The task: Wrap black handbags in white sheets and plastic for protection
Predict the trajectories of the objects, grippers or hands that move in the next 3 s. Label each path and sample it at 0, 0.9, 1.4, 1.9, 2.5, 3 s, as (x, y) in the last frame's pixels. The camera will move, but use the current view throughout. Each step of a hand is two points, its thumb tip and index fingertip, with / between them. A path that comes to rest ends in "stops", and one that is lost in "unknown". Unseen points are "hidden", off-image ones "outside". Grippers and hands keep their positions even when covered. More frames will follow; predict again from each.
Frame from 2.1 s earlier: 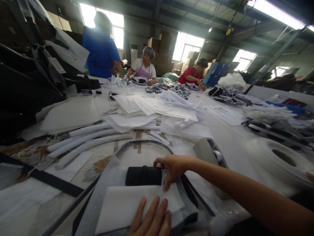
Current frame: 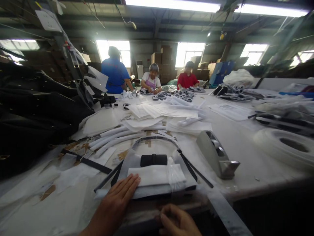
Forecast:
black handbag in white sheets: (155, 174) (156, 164) (155, 161) (154, 159) (149, 155) (149, 155)
translucent white wrapping strip: (227, 213) (245, 211) (218, 204) (217, 200) (163, 200) (152, 197)
left hand: (122, 195)/(140, 180) (134, 185)/(145, 171) (133, 183)/(142, 167) (133, 182)/(140, 165) (130, 177)/(132, 158) (129, 179)/(134, 161)
right hand: (161, 217)/(161, 220) (199, 188)/(188, 181) (207, 183)/(203, 180) (207, 175)/(205, 176) (157, 181)/(156, 176) (149, 181)/(144, 172)

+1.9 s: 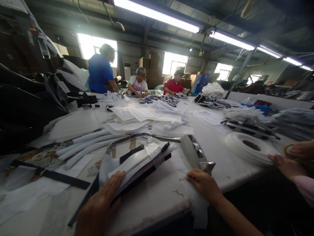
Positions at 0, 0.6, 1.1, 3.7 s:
black handbag in white sheets: (137, 165) (132, 161) (132, 162) hidden
translucent white wrapping strip: (198, 200) (146, 209) (134, 208) (128, 192)
left hand: (112, 194)/(121, 174) (109, 188)/(113, 167) (107, 192)/(114, 169) unknown
right hand: (189, 177)/(187, 178) (140, 190)/(139, 183) (131, 190)/(126, 181) (119, 233)/(120, 231)

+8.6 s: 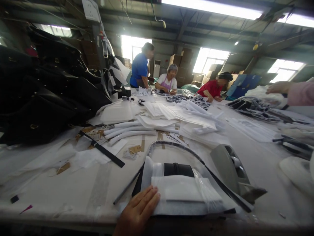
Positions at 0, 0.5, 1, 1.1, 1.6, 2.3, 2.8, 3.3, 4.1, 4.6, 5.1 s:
black handbag in white sheets: (178, 189) (173, 186) (174, 182) (175, 183) (178, 187) (178, 189) (177, 190) (174, 187) (172, 185) (172, 187) (175, 191)
translucent white wrapping strip: (158, 180) (159, 174) (159, 176) (158, 180) (156, 228) outside outside (156, 195) (158, 198) hidden hidden
left hand: (155, 213)/(159, 195) (152, 206)/(161, 198) (152, 207)/(162, 196) (151, 207)/(161, 196) (157, 214)/(162, 197) (154, 211)/(164, 199) (156, 215)/(164, 201) (151, 216)/(157, 209) (151, 216)/(157, 212) (150, 216)/(158, 209) (154, 227)/(158, 212)

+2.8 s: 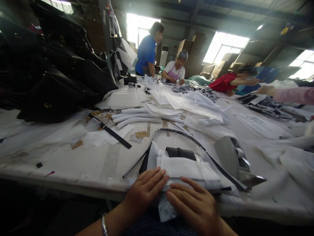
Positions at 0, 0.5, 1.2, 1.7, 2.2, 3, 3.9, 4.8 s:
black handbag in white sheets: (182, 170) (178, 168) (177, 166) (177, 168) (180, 171) (176, 164) (177, 164) (178, 164)
translucent white wrapping strip: (166, 203) (162, 173) (164, 175) hidden hidden (164, 169) (164, 168) (163, 165)
left hand: (161, 188)/(168, 178) (157, 189)/(162, 184) (157, 189)/(162, 186) (156, 188)/(163, 184) (159, 197)/(162, 187) (160, 183)/(163, 182) (156, 178)/(163, 179) (159, 177)/(166, 175)
right hand: (177, 202)/(169, 199) (172, 173)/(165, 173) (174, 197)/(168, 196) unknown

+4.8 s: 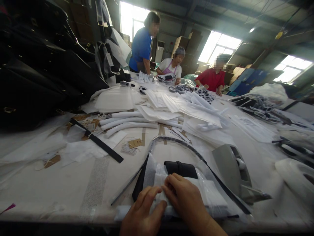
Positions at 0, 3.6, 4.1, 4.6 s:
black handbag in white sheets: (179, 187) hidden hidden (170, 187)

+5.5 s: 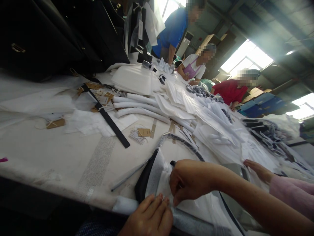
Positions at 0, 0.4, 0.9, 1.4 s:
right hand: (178, 208)/(177, 202) outside/(185, 235) (172, 207)/(171, 203) (169, 203)/(170, 193)

